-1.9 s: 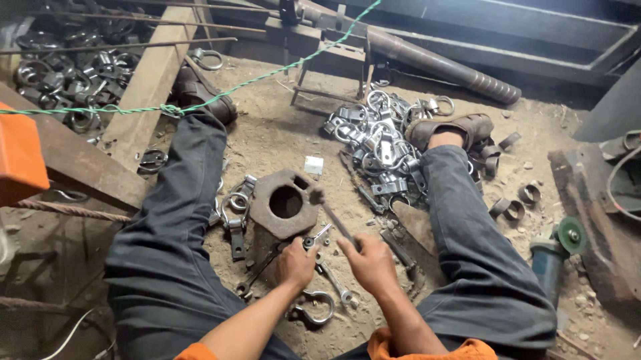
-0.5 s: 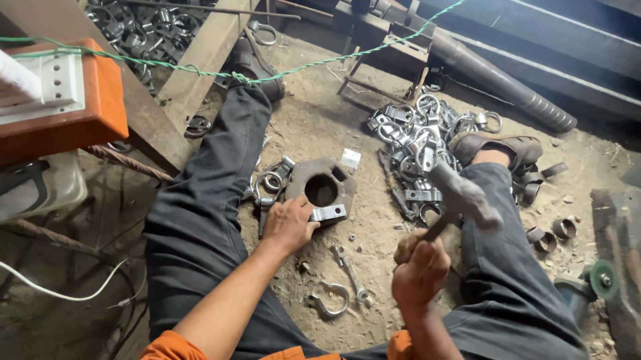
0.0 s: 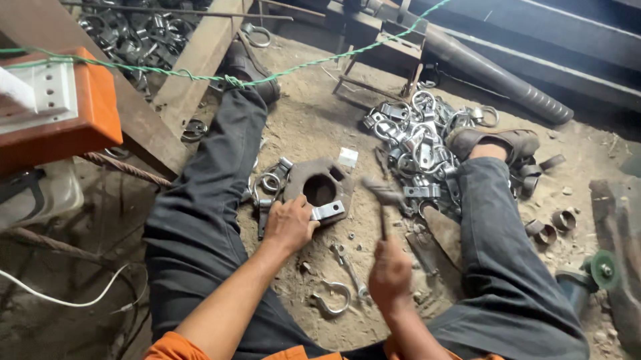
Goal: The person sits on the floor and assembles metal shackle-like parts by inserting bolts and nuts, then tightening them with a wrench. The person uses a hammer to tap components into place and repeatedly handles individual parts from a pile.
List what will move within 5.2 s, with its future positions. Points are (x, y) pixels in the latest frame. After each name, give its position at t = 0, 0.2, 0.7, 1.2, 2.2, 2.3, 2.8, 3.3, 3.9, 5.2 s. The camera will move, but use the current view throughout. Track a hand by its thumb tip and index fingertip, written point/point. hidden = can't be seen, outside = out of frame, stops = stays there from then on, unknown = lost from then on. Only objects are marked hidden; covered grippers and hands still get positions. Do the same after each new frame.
hammer: (384, 215) (367, 213) (393, 208) (390, 209) (395, 199) (399, 203) (397, 205) (395, 207) (372, 208) (368, 217)
folded steel strap bracket with hole: (325, 211) (329, 211) (326, 203) (324, 195) (321, 211) (322, 203) (325, 196) (328, 201) (330, 208) (329, 214)
left hand: (317, 225)/(309, 215) (318, 225)/(310, 216) (320, 217)/(311, 212) (322, 211)/(317, 211) (314, 220)/(305, 212) (315, 216)/(305, 212) (317, 208)/(320, 217) (323, 217)/(316, 216) (323, 224)/(312, 214) (322, 220)/(334, 228)
right hand: (380, 241)/(377, 250) (374, 238)/(373, 247) (391, 232)/(386, 244) (392, 232)/(388, 245) (394, 228)/(392, 235) (396, 229)/(394, 241) (396, 229)/(391, 239) (395, 230)/(389, 244) (377, 237)/(372, 246) (373, 236)/(371, 247)

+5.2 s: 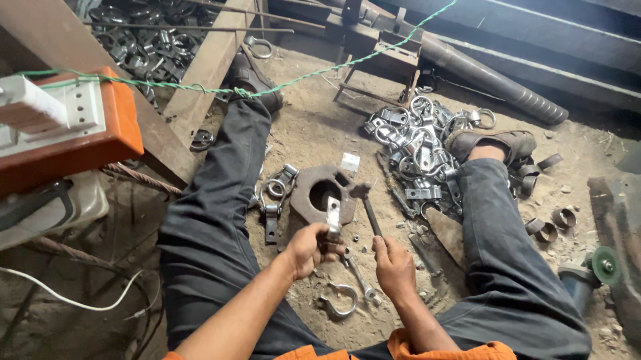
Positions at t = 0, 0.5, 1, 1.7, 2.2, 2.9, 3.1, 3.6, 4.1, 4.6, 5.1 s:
hammer: (372, 219) (386, 216) (372, 223) (351, 240) (393, 229) (390, 243) (392, 237) stops
folded steel strap bracket with hole: (333, 218) (326, 230) (326, 227) (326, 231) (334, 226) (341, 220) (335, 220) (337, 209) (333, 208) (339, 207) (343, 248)
U-shaped steel shackle ring: (340, 300) (340, 300) (340, 300) (340, 300) (340, 300) (340, 300) (340, 300) (340, 300) (340, 300) (341, 309) (370, 263)
left hand: (326, 223)/(338, 231) (326, 230)/(330, 242) (324, 228)/(330, 242) (323, 229)/(329, 245) (329, 217)/(338, 231) (334, 213)/(350, 217) (334, 209)/(347, 215) (332, 198)/(345, 199) (332, 196)/(343, 198) (347, 207)/(349, 214) (338, 256)/(340, 243)
right hand: (377, 238)/(376, 249) (386, 243)/(381, 255) (372, 245)/(374, 254) (364, 251)/(369, 257) (396, 243)/(402, 245) (396, 232)/(398, 230) (391, 247)/(387, 232) (421, 249)/(418, 243) (367, 273)/(371, 267) (350, 295)/(350, 291) (377, 271)/(380, 267)

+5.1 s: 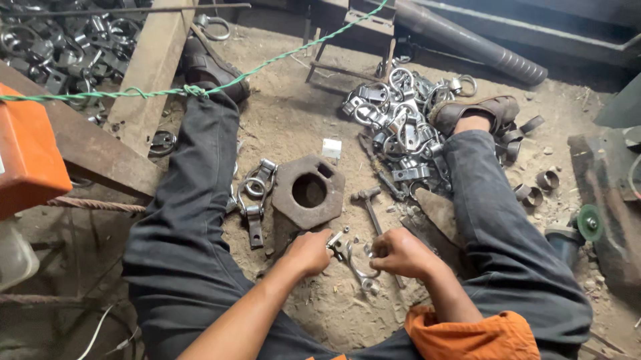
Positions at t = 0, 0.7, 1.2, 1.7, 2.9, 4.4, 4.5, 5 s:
hammer: (378, 226) (382, 226) (383, 225) (390, 180) (364, 179) (350, 214) (359, 208) (355, 217)
U-shaped steel shackle ring: (365, 260) (321, 199) (316, 188) (310, 187) (315, 192) (315, 193) stops
left hand: (331, 253)/(330, 238) (310, 191)/(320, 197) (297, 183)/(308, 186) (310, 193)/(309, 196) (303, 194)/(307, 190) (306, 197)/(307, 191) stops
right hand: (373, 264)/(375, 259) (374, 227)/(387, 228) (386, 241)/(394, 240) (396, 209)/(390, 222) (368, 212)/(361, 230) (362, 228)/(353, 247) (366, 226)/(357, 244) (388, 227)/(376, 241)

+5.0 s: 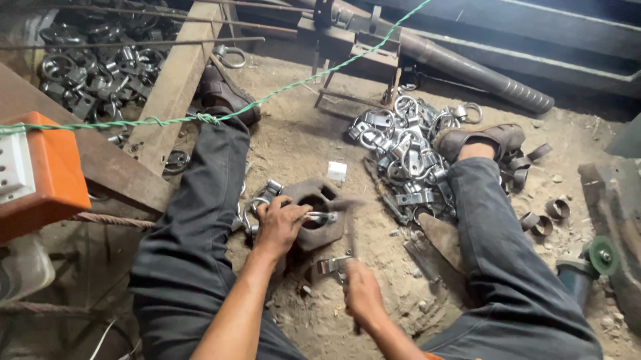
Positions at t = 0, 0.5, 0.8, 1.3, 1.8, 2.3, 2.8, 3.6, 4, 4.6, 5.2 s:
hammer: (352, 238) (354, 242) (453, 204) (390, 220) (391, 220) (408, 221) (408, 213) (414, 221) (385, 244) (363, 218) (363, 218)
U-shaped steel shackle ring: (317, 217) (317, 213) (318, 212) (315, 207) (339, 217) (360, 235) (321, 214) (321, 215) (322, 214) (343, 233) (332, 237)
left hand: (309, 219)/(310, 209) (311, 218)/(310, 211) (310, 218)/(311, 213) (307, 213)/(307, 208) (319, 212)/(328, 215) (354, 255)/(358, 242) (314, 216)/(314, 211) (311, 211)/(311, 205) (308, 206)/(316, 201) (337, 233)/(341, 229) (328, 217)/(337, 219)
right hand: (386, 249)/(375, 263) (352, 261)/(349, 277) (426, 240)/(406, 250) (390, 239)/(381, 253) (366, 243)/(368, 243) (378, 234)/(384, 238) (397, 228)/(389, 237) (401, 243)/(401, 255) (388, 259)/(397, 255) (362, 238)/(361, 229) (344, 276)/(345, 252)

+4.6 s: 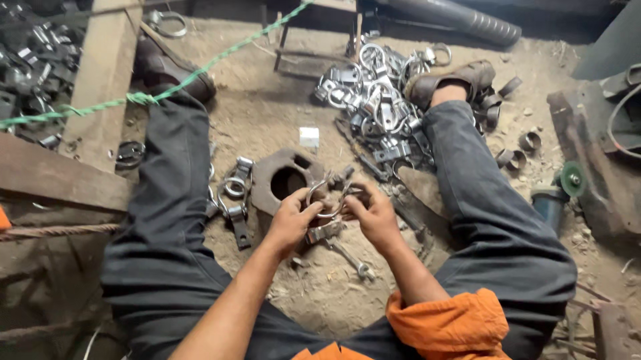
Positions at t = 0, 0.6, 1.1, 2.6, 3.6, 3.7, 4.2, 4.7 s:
folded steel strap bracket with hole: (324, 232) (324, 232) (317, 233) (341, 212) (339, 231) (339, 231) (338, 234) (340, 228)
U-shaped steel shackle ring: (327, 200) (317, 206) (318, 205) (303, 218) (307, 231) stops
left hand: (321, 202)/(325, 197) (309, 186)/(319, 187) (299, 183)/(316, 188) (310, 204)/(317, 202) (320, 220)/(328, 215) (320, 220)/(328, 216) (321, 222)/(329, 218) (325, 223)/(330, 218)
right hand: (347, 202)/(344, 193) (335, 241)/(332, 218) (325, 243)/(315, 226) (340, 225)/(334, 200) (344, 225)/(343, 209) (344, 225)/(343, 209) (342, 229)/(343, 214) (342, 222)/(334, 211)

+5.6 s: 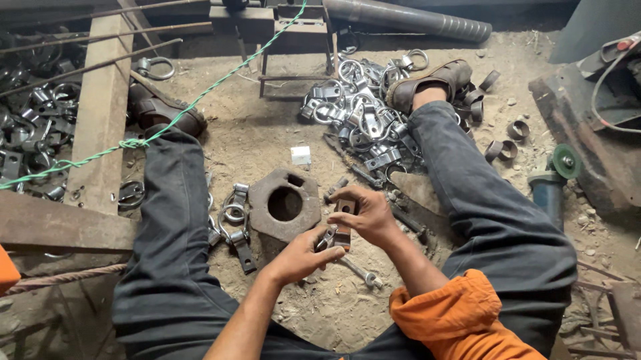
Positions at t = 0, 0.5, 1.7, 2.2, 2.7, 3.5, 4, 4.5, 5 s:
folded steel strap bracket with hole: (343, 224) (342, 217) (306, 194) (300, 195) (293, 191) (289, 186) (290, 186) (291, 190) (288, 192)
U-shaped steel shackle ring: (325, 240) (323, 235) (315, 236) (312, 234) stops
left hand: (345, 251)/(342, 231) (340, 241)/(341, 227) (287, 212)/(318, 217) (281, 213)/(313, 212) (280, 210)/(306, 210) (283, 210)/(304, 203) (293, 213)/(305, 201) (303, 210)/(308, 202) (294, 210)/(304, 201)
right hand: (329, 219)/(331, 201) (330, 209)/(336, 193) (319, 248)/(320, 243) (324, 224)/(331, 219) (330, 189)/(330, 187) (328, 194)/(334, 204) (310, 221)/(316, 209) (316, 216)/(321, 200) (316, 214)/(316, 196)

